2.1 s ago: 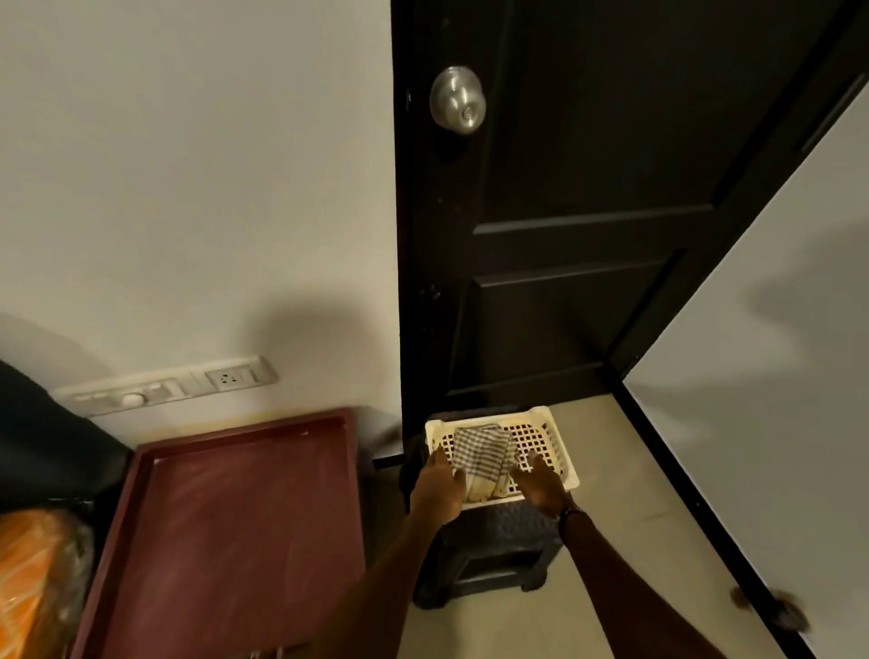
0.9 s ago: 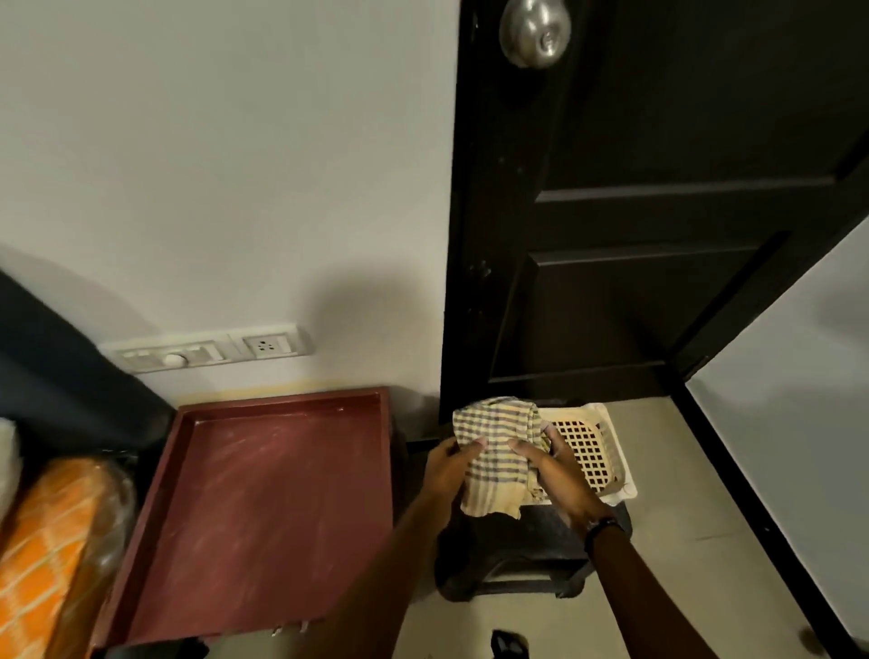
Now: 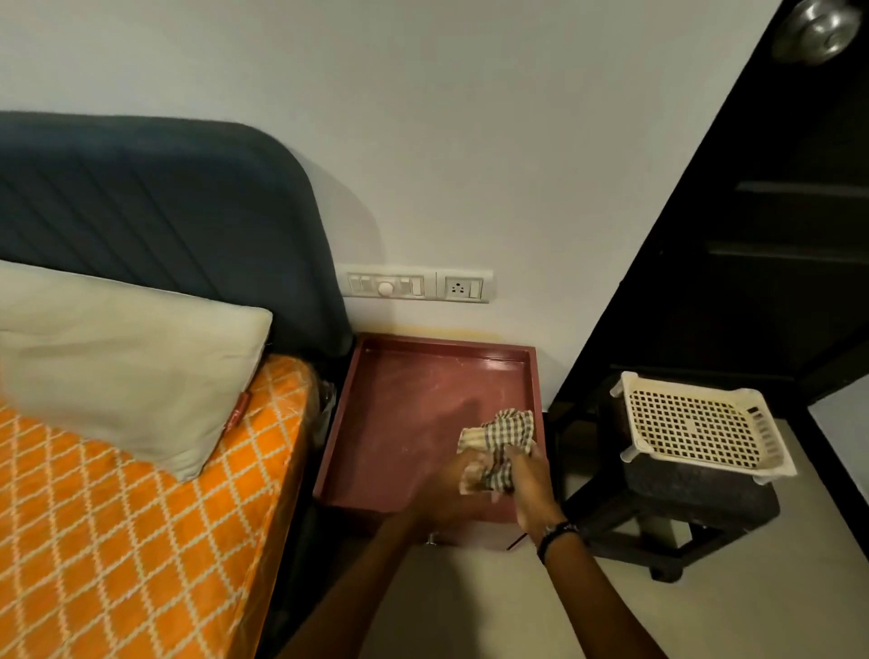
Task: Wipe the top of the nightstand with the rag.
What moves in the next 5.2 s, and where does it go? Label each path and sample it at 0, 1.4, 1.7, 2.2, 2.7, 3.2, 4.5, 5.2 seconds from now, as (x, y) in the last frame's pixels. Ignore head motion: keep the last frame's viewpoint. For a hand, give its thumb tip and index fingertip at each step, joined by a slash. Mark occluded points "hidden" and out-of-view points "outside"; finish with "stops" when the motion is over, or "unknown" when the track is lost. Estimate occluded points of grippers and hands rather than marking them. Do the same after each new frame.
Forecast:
checkered cloth rag: (497, 446) (505, 441) (498, 427) (494, 415) (493, 399) (497, 393) (500, 378) (471, 382)
left hand: (488, 493)/(487, 459) (357, 411)/(355, 398) stops
right hand: (507, 449)/(504, 443) (487, 440)/(510, 428) (477, 428)/(496, 410) (472, 418)/(502, 400) (483, 402)/(497, 386) (491, 387)/(506, 378) (485, 372)/(507, 367) (451, 384)/(467, 367)

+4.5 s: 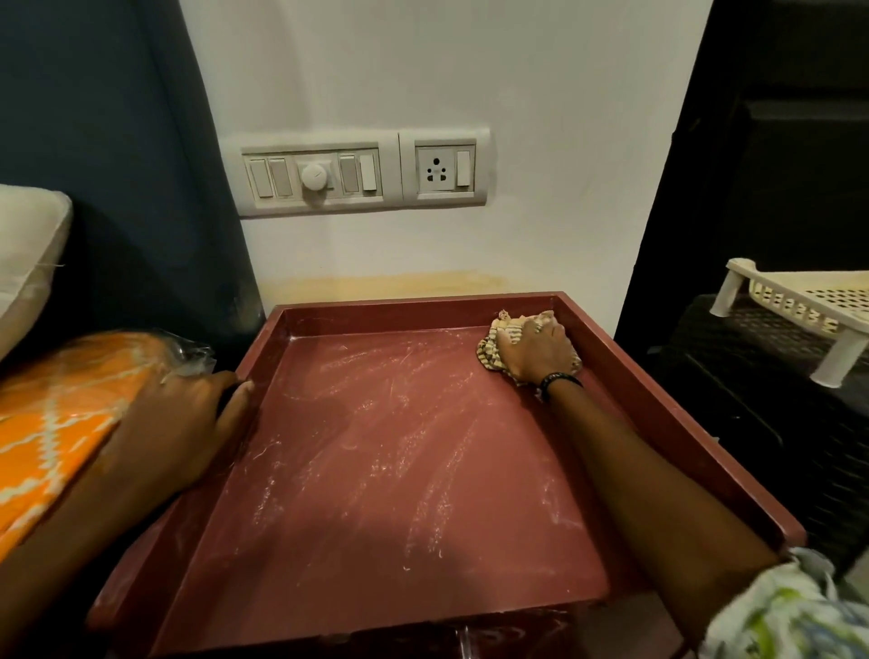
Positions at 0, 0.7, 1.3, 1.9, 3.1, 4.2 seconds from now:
checkered cloth rag: (525, 344) (482, 349) (456, 345) (518, 344) (520, 338) (399, 345)
right hand: (500, 332)/(530, 328) (450, 348)/(469, 333) (419, 337)/(454, 325) (484, 334)/(516, 321) (486, 329)/(519, 324) (362, 339)/(403, 320)

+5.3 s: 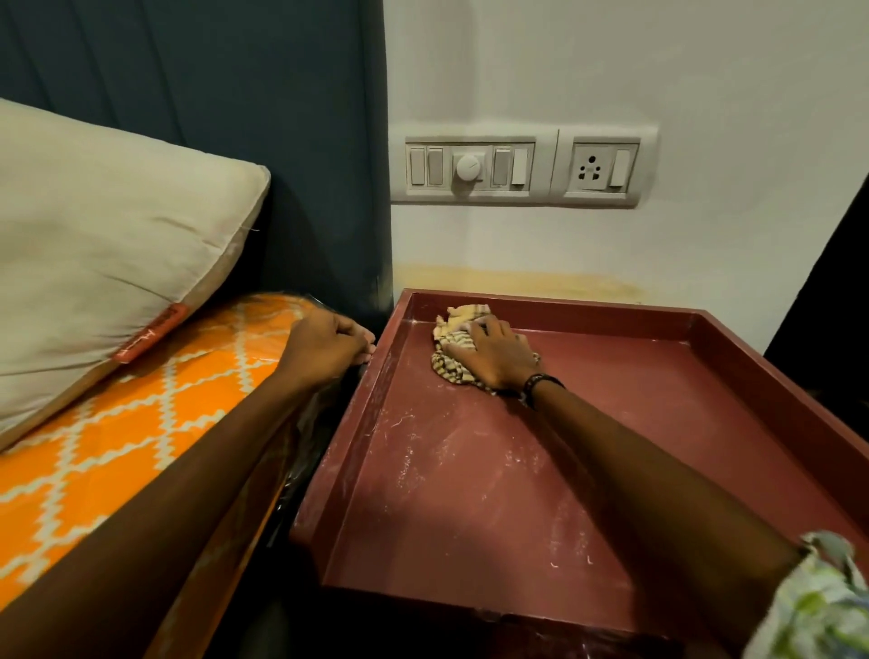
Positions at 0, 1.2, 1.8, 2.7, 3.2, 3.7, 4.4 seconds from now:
checkered cloth rag: (474, 347) (436, 376) (435, 390) (441, 342) (438, 346) (440, 391) (443, 412)
left hand: (360, 330)/(371, 339) (365, 331)/(375, 344) (364, 333)/(376, 346) (361, 334)/(377, 350) (367, 330)/(376, 343) (365, 332)/(376, 345) (359, 360)/(371, 371)
right hand: (445, 344)/(462, 328) (408, 376)/(409, 355) (407, 388)/(405, 370) (407, 329)/(422, 328) (409, 332)/(427, 351) (418, 387)/(405, 364) (420, 403)/(408, 390)

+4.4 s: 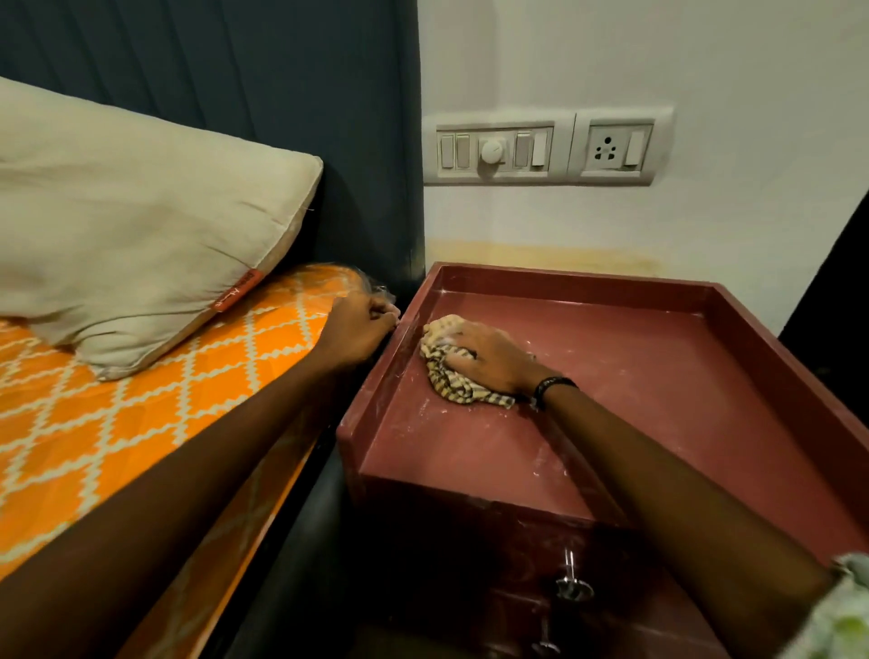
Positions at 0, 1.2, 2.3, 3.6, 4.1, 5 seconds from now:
checkered cloth rag: (462, 361) (447, 425) (429, 462) (737, 514) (639, 415) (635, 360)
left hand: (392, 314)/(402, 324) (359, 350)/(369, 349) (362, 344)/(374, 360) (358, 361)/(366, 373) (357, 354)/(369, 367) (371, 344)/(376, 341)
right hand: (441, 352)/(434, 344) (423, 422)/(404, 401) (404, 456)/(386, 437) (717, 488)/(681, 454) (605, 387)/(605, 385) (608, 333)/(606, 338)

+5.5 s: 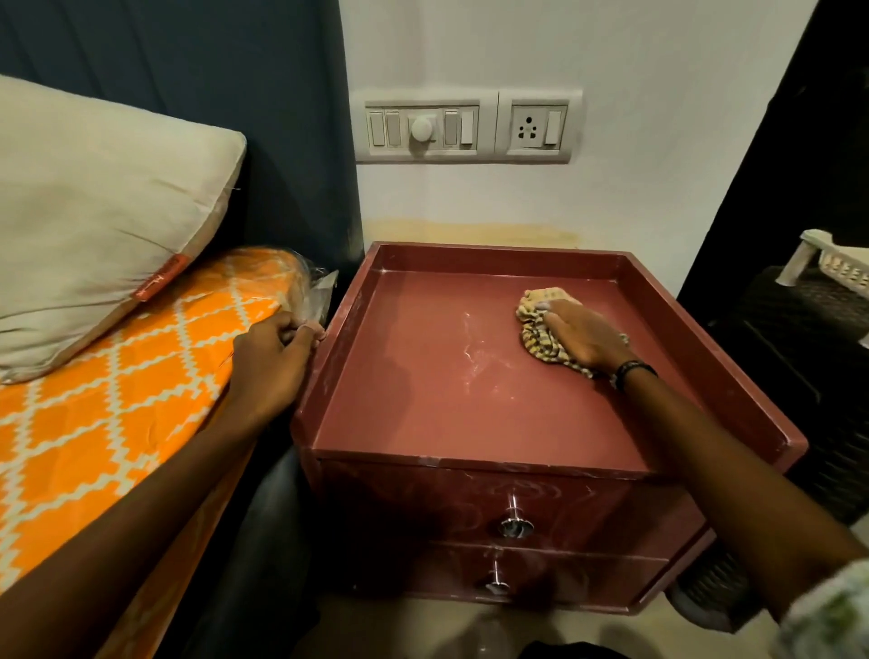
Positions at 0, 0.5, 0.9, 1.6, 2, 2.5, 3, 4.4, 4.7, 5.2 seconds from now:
checkered cloth rag: (561, 330) (457, 334) (530, 360) (421, 414) (568, 376) (568, 437) (374, 437) (635, 363) (603, 309) (525, 288)
right hand: (548, 310)/(531, 309) (446, 312)/(427, 323) (527, 344)/(496, 344) (406, 406)/(378, 399) (555, 364)/(535, 349) (532, 414)/(531, 389) (315, 450)/(339, 409) (599, 350)/(622, 336) (574, 297)/(597, 293) (495, 284)/(520, 271)

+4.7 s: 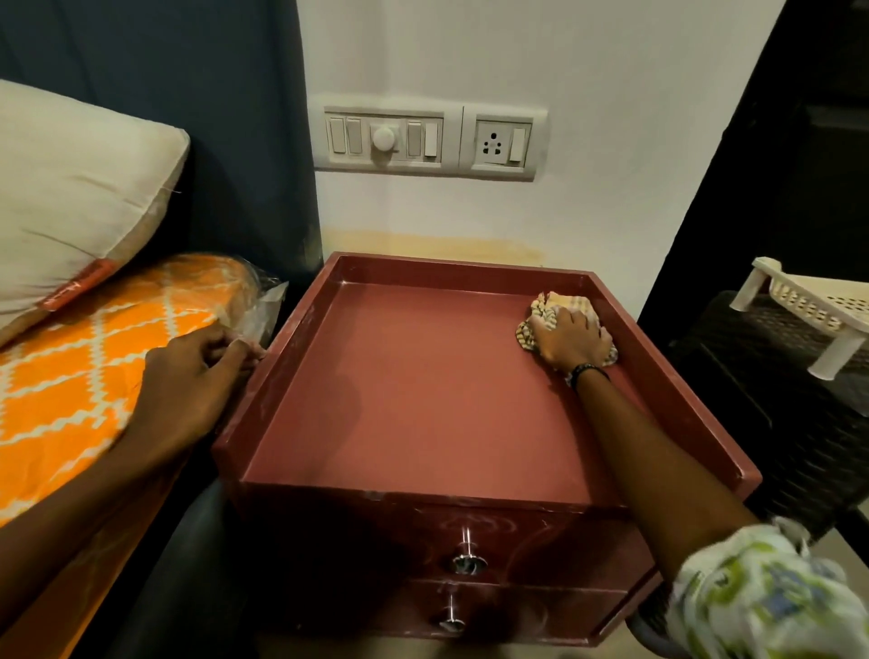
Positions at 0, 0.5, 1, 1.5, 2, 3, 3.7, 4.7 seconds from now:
checkered cloth rag: (562, 329) (486, 305) (355, 323) (317, 440) (577, 388) (551, 471) (219, 443) (247, 372)
left hand: (243, 338)/(261, 350) (239, 334)/(262, 350) (241, 332)/(260, 347) (241, 334)/(262, 352) (238, 337)/(261, 353) (242, 336)/(261, 351) (217, 302)/(251, 334) (208, 288)/(251, 319)
right hand: (533, 317)/(557, 312) (455, 300)/(482, 288) (320, 324)/(334, 314) (289, 465)/(288, 416) (548, 387)/(561, 370) (532, 484)/(532, 450) (242, 412)/(257, 404) (260, 335)/(253, 340)

